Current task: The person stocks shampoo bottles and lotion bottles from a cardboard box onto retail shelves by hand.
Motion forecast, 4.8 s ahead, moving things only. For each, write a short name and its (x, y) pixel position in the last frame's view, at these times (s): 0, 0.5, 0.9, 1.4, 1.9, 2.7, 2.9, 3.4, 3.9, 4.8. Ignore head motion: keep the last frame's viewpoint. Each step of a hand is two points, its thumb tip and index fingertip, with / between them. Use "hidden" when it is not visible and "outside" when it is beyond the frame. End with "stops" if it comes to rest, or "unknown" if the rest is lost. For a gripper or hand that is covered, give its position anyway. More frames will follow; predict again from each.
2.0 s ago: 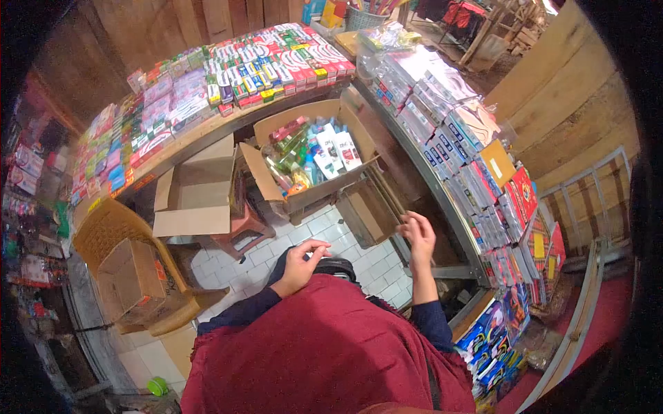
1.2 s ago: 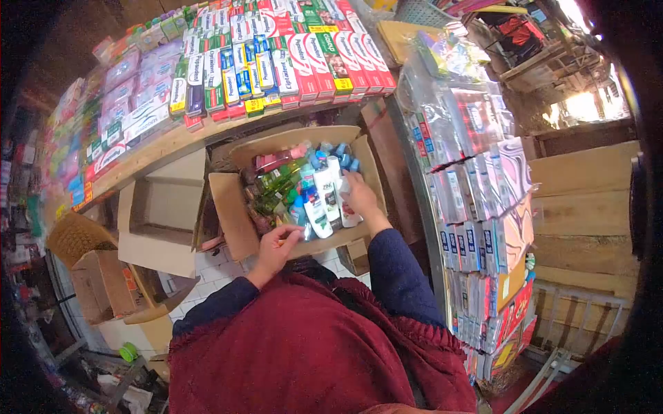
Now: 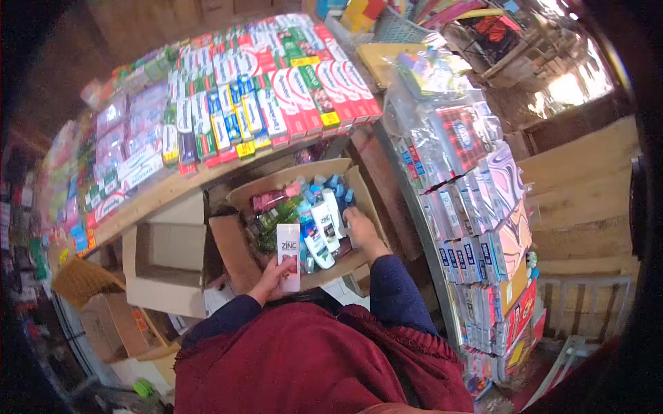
white Zinc shampoo bottle with red label: (288, 256) (352, 303) outside outside outside hidden hidden hidden hidden hidden
white Zinc shampoo bottle with red label: (350, 228) (413, 359) outside hidden hidden hidden hidden hidden hidden hidden
left hand: (292, 260)/(294, 256) (353, 320)/(372, 301) outside outside outside unknown
right hand: (344, 230)/(346, 218) (419, 336)/(432, 329) outside outside unknown

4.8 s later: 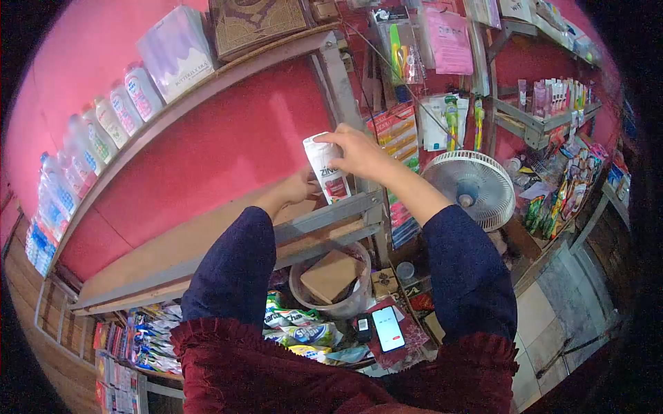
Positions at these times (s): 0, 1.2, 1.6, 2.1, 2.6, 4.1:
white Zinc shampoo bottle with red label: (328, 170) (317, 181) stops
left hand: (324, 188)/(328, 168) outside outside unknown
right hand: (332, 165)/(318, 141) (218, 348)/(213, 345) outside outside unknown

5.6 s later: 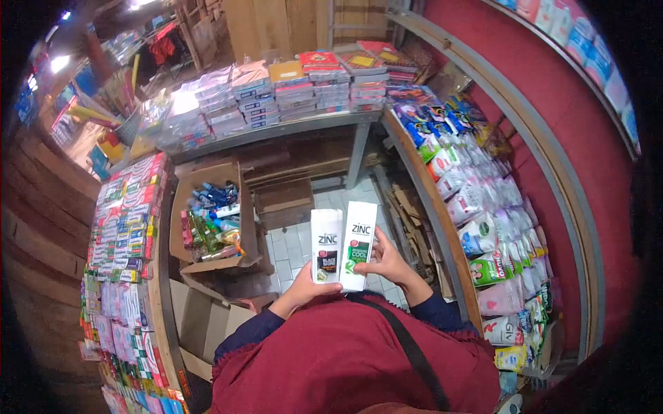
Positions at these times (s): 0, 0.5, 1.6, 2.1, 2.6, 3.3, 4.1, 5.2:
white Zinc shampoo bottle with black label: (326, 247) (466, 302) (492, 305) (500, 314) (498, 322) (571, 348) hidden hidden
white Zinc shampoo bottle with green label: (358, 245) (515, 332) hidden hidden hidden hidden hidden hidden
left hand: (340, 288)/(336, 260) (486, 356)/(492, 333) (518, 325)/(511, 334) (523, 336)/(514, 345) (516, 347)/(510, 349) (565, 359)/(566, 354) (509, 338)/(506, 328) (497, 345)/(494, 334)
right hand: (356, 270)/(362, 227) (517, 331)/(525, 308) unknown

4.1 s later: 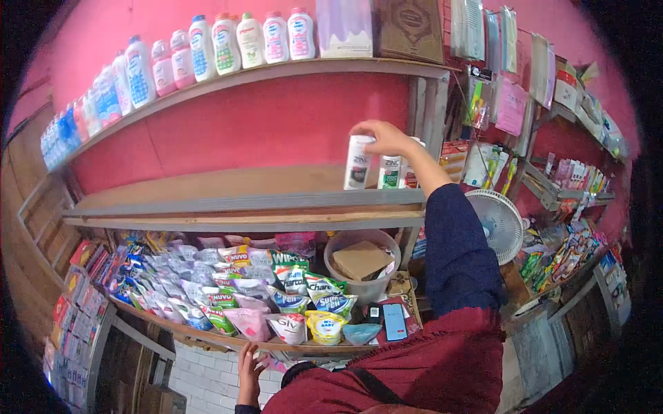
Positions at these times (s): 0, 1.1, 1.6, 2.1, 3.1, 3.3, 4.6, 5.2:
left hand: (248, 352)/(249, 343) (240, 371)/(242, 361) (237, 378)/(239, 367) (227, 385)/(228, 375) unknown
right hand: (366, 150)/(352, 134) (372, 157)/(358, 139) (375, 157)/(361, 137) (278, 159)/(270, 132) outside outside unknown

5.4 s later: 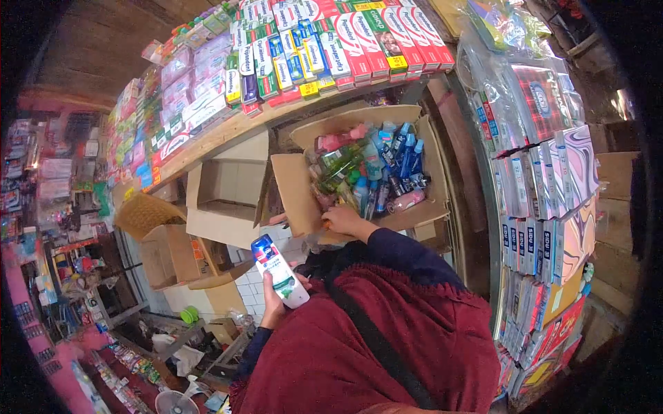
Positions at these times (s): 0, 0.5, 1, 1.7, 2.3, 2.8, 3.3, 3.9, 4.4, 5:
white shampoo bottle with blue cap: (279, 271) (278, 268) (277, 277) (275, 244) (270, 342) (235, 396) outside outside stops
clear pink bottle with pink cap: (340, 138) (340, 138) (339, 139) (354, 201) (282, 365) outside outside outside outside outside
left hand: (261, 271)/(292, 263) (256, 268)/(291, 261) (256, 277)/(288, 268) (252, 254)/(285, 249) (248, 368)/(266, 369) (228, 411)/(232, 405) outside outside outside outside
right hand: (329, 226)/(325, 220) (362, 143)/(378, 127) (351, 130)/(362, 123) (381, 207)/(386, 194) (275, 398)/(285, 401) outside outside outside stops

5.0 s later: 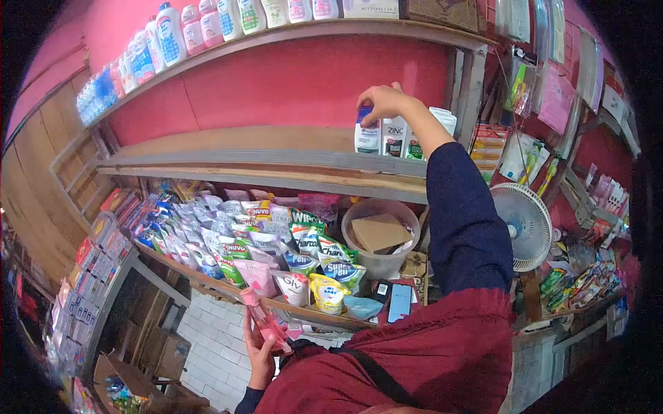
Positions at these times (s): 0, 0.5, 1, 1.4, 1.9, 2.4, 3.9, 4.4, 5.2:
clear pink bottle with pink cap: (265, 320) (266, 316) (265, 314) (268, 279) (289, 232) (331, 110) (343, 130) (310, 136) hidden
left hand: (275, 337)/(250, 309) (273, 331)/(249, 306) (273, 328)/(248, 303) (276, 297)/(242, 265) (302, 262)/(261, 217) (254, 310)/(236, 297) (243, 318)/(228, 307) (229, 320)/(214, 308) (120, 386)/(117, 380)
right hand: (366, 128)/(361, 108) (365, 126)/(362, 111) (365, 126)/(361, 108) (315, 125)/(304, 105) (277, 208)/(266, 198) (330, 90)/(329, 79) (340, 119)/(331, 109) (275, 109)/(270, 96) (132, 364)/(130, 364)

